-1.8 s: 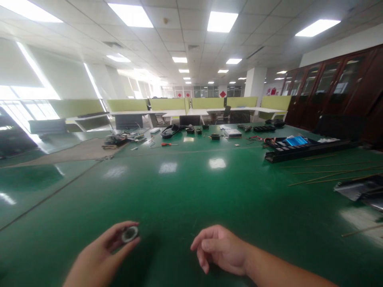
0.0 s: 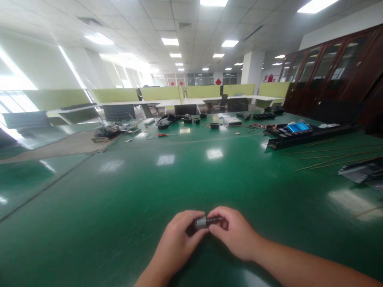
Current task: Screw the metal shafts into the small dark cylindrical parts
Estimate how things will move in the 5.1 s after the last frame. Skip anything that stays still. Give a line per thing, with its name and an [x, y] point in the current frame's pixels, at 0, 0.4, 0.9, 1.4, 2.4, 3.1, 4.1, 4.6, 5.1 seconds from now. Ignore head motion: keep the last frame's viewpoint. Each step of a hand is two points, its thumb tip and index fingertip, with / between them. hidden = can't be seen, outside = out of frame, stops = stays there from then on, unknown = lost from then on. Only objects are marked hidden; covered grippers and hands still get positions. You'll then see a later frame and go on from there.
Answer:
right hand: [211, 228]/[206, 223] [211, 225]/[207, 223] [212, 224]/[208, 222] [211, 225]/[209, 222] [210, 225]/[211, 222] [211, 224]/[212, 221] [211, 221]/[213, 219] stops

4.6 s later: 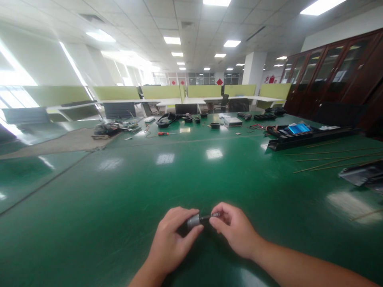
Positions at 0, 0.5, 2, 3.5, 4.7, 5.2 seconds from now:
small dark cylindrical part with metal shaft: [196, 221] [196, 220] [195, 220] [190, 215] hidden hidden
left hand: [199, 225]/[199, 214] [199, 225]/[199, 214] [198, 224]/[198, 213] [194, 220]/[191, 211] unknown
right hand: [211, 220]/[212, 219] [210, 220]/[212, 219] [211, 219]/[213, 218] [214, 211]/[217, 216] [212, 206]/[220, 228] [211, 207]/[217, 230]

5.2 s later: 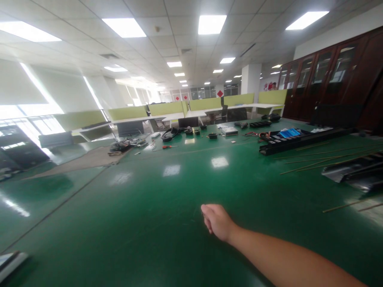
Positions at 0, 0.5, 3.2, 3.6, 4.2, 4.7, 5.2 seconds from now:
small dark cylindrical part with metal shaft: hidden hidden hidden [156, 209] [195, 214] [196, 217] [196, 216]
right hand: [201, 205]/[207, 224] [194, 216]/[197, 222] [191, 231]/[191, 232] [196, 227]/[195, 221] [205, 222]/[201, 207] [204, 221]/[200, 215] [201, 218]/[200, 216]

